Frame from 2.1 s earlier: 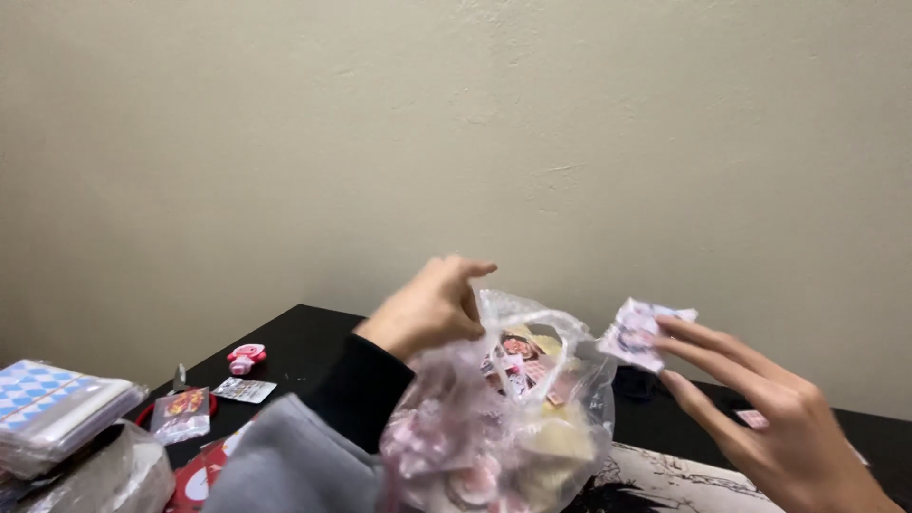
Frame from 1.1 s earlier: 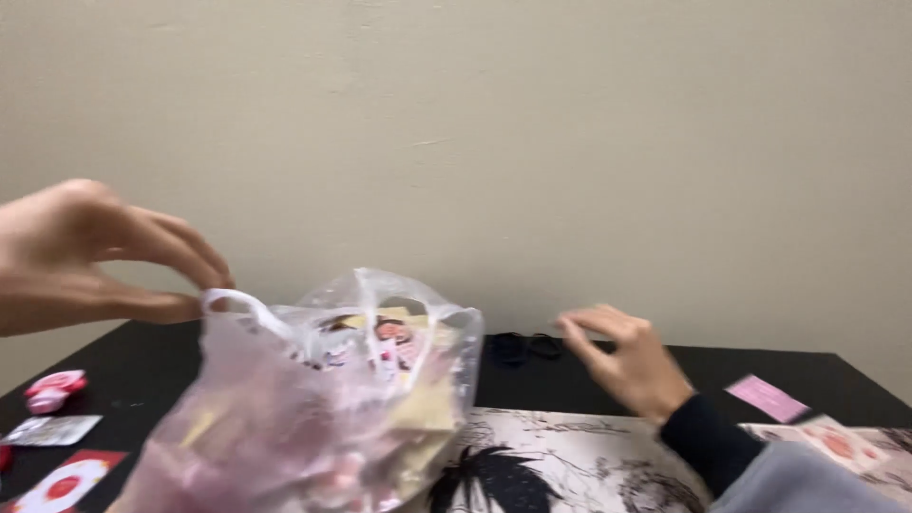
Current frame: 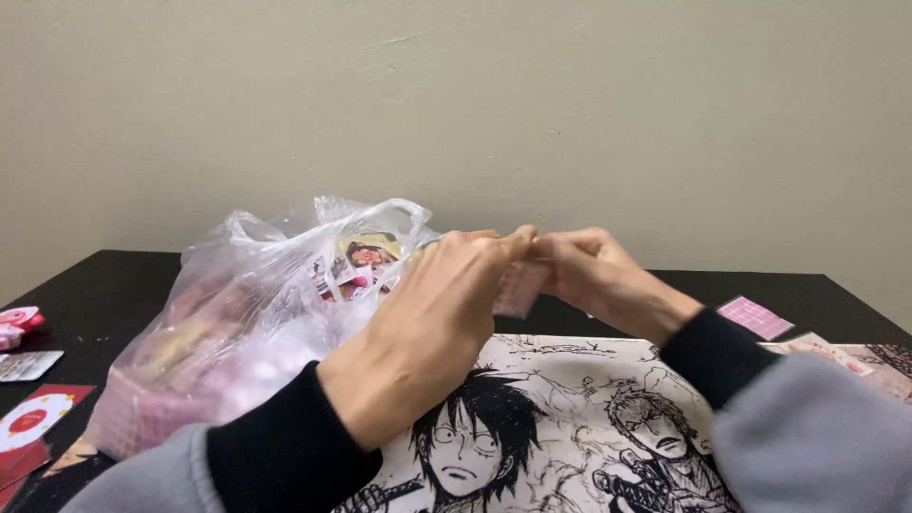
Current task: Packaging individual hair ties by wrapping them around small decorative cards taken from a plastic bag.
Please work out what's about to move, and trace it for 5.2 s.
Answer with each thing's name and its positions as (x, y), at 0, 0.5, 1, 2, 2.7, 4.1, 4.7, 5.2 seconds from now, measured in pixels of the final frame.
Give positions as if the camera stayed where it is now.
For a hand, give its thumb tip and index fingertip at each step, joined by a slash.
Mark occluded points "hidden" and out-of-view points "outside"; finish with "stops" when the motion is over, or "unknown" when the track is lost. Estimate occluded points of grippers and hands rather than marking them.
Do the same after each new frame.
pink checked card in clear sleeve: (520, 286) (536, 287) (537, 328) (544, 350) (508, 352) (526, 362) (528, 362) (540, 371)
black hair tie: hidden hidden (572, 370) (574, 380) (570, 384) (570, 393) (573, 372) (588, 372)
left hand: (481, 271)/(535, 239) (521, 303)/(547, 244) (538, 335)/(536, 311) (540, 358)/(541, 333) (528, 349)/(533, 329) (560, 372)/(554, 344) (564, 374)/(555, 349) (586, 392)/(570, 345)
right hand: (532, 251)/(501, 261) (524, 279)/(513, 279) (578, 343)/(561, 324) (573, 353)/(557, 340) (543, 395)/(536, 356) (562, 370)/(561, 338) (561, 359)/(555, 331) (562, 377)/(553, 316)

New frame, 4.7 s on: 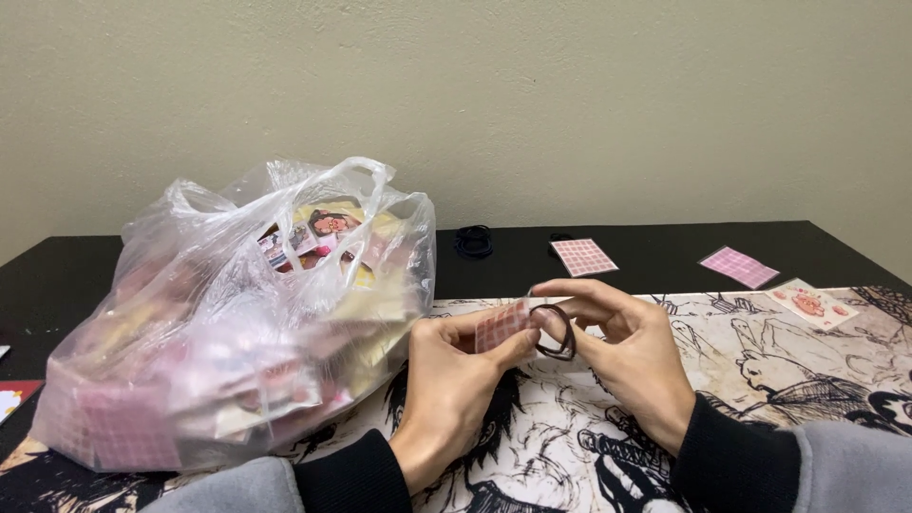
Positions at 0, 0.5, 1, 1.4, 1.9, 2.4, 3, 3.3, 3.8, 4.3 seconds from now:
pink checked card in clear sleeve: (503, 325) (516, 333) (548, 315) (527, 310) (524, 311) (522, 338) (518, 341) (515, 343) (525, 339) (537, 341)
left hand: (542, 335)/(533, 310) (564, 352)/(547, 305) (538, 328)/(528, 299) (519, 319)/(508, 297) (515, 333)/(484, 271) (527, 322)/(530, 309) (525, 315)/(534, 305) (519, 310)/(530, 309) (525, 322)/(535, 314) (553, 348)/(553, 328)
right hand: (538, 320)/(532, 291) (539, 338)/(529, 276) (551, 320)/(551, 255) (547, 327)/(553, 253) (555, 320)/(548, 283) (560, 308)/(542, 301) (553, 315)/(534, 301) (553, 310)/(535, 303) (559, 307)/(539, 295) (540, 330)/(527, 306)

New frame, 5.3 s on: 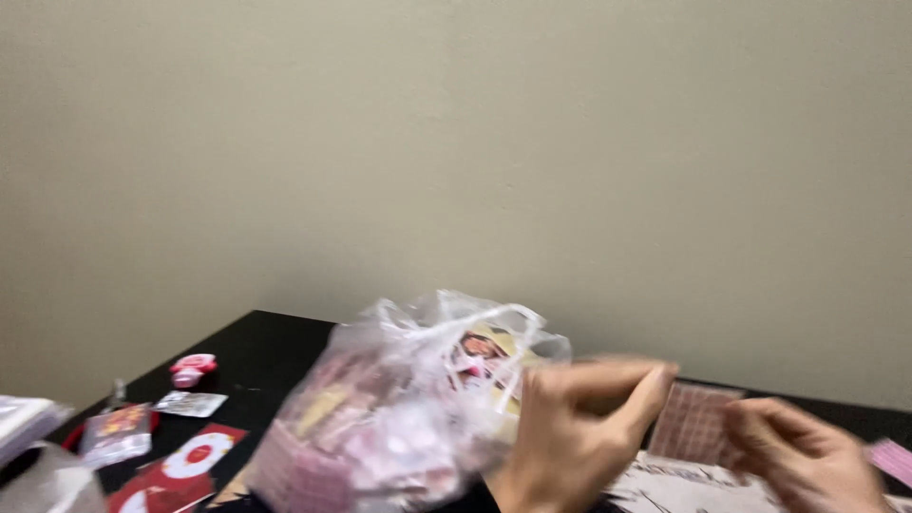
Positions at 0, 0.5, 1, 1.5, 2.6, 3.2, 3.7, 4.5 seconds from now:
translucent plastic bag of packets: (399, 413) (436, 405) (417, 423) stops
pink checked card in clear sleeve: (695, 423) (537, 304) hidden hidden hidden hidden hidden hidden
pink checked card in clear sleeve: (720, 416) (720, 416) (713, 416) (706, 415) (640, 473) (675, 467) (685, 467) (675, 466)
black hair tie: (694, 392) (694, 392) (694, 392) (694, 392) (673, 462) (665, 493) (670, 494) (660, 493)
left hand: (657, 375)/(646, 410) (425, 309)/(458, 265) (440, 308)/(462, 261) (702, 493)/(668, 438) (631, 459)/(628, 458) (670, 481)/(661, 450) (671, 488)/(666, 452) (656, 483)/(642, 433)
right hand: (731, 415)/(715, 421) (564, 339)/(552, 314) (627, 363)/(632, 342) (665, 384)/(663, 390) (675, 462)/(684, 435) (673, 488)/(660, 457) stops

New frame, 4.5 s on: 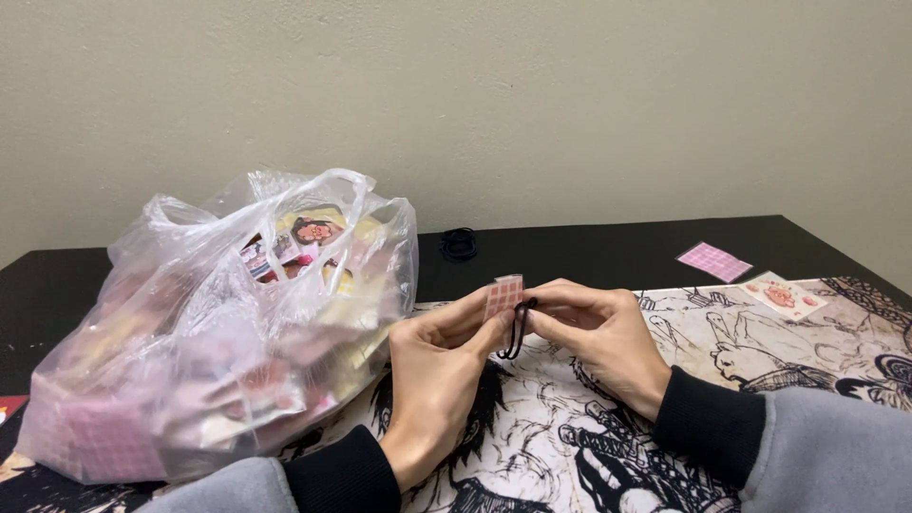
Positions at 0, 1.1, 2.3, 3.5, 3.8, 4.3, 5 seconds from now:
pink checked card in clear sleeve: (503, 299) (482, 313) (517, 321) (515, 302) (503, 291) (516, 331) (531, 346)
black hair tie: (514, 331) (527, 359) hidden hidden hidden hidden hidden
left hand: (508, 323)/(495, 281) (509, 323)/(503, 308) (548, 348)/(520, 292) (502, 319)/(492, 292) (492, 314)/(453, 267) (524, 322)/(532, 317) (545, 367)/(544, 346)
right hand: (530, 321)/(514, 295) (514, 346)/(498, 304) (525, 326)/(531, 279) (539, 305)/(534, 252) (533, 314)/(541, 268) (546, 297)/(531, 290) (542, 307)/(525, 310)

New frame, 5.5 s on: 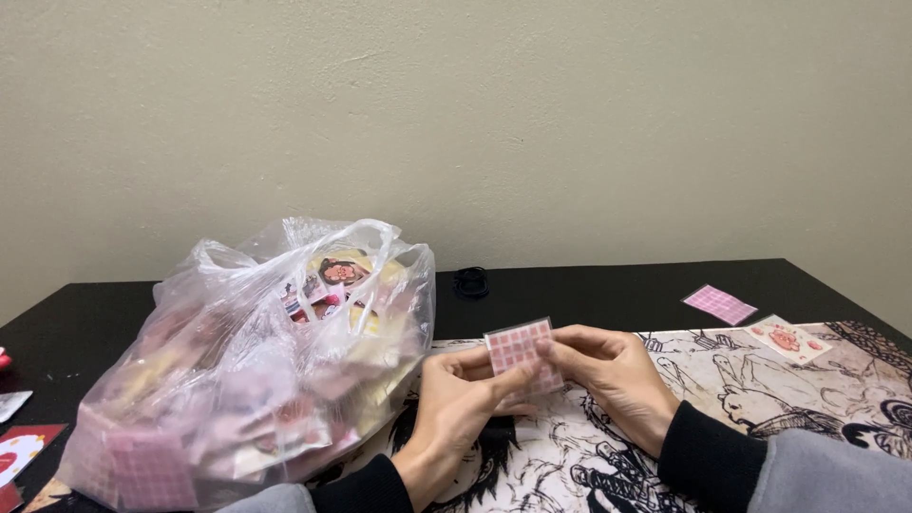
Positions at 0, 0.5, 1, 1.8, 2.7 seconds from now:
translucent plastic bag of packets: (261, 370) (261, 370) (261, 370) (273, 345) (255, 364)
pink checked card in clear sleeve: (524, 359) (529, 348) (550, 276) hidden hidden
bright pink grid card in sleeve: (720, 305) (720, 305) (720, 305) (720, 305) (491, 325)
left hand: (539, 372)/(534, 351) (522, 335)/(522, 318) (476, 241)/(484, 213) (170, 215)/(172, 215) (507, 372)/(503, 348)
right hand: (551, 349)/(533, 338) (556, 337)/(538, 342) (579, 264)/(568, 277) (381, 267)/(356, 247) (485, 329)/(481, 337)

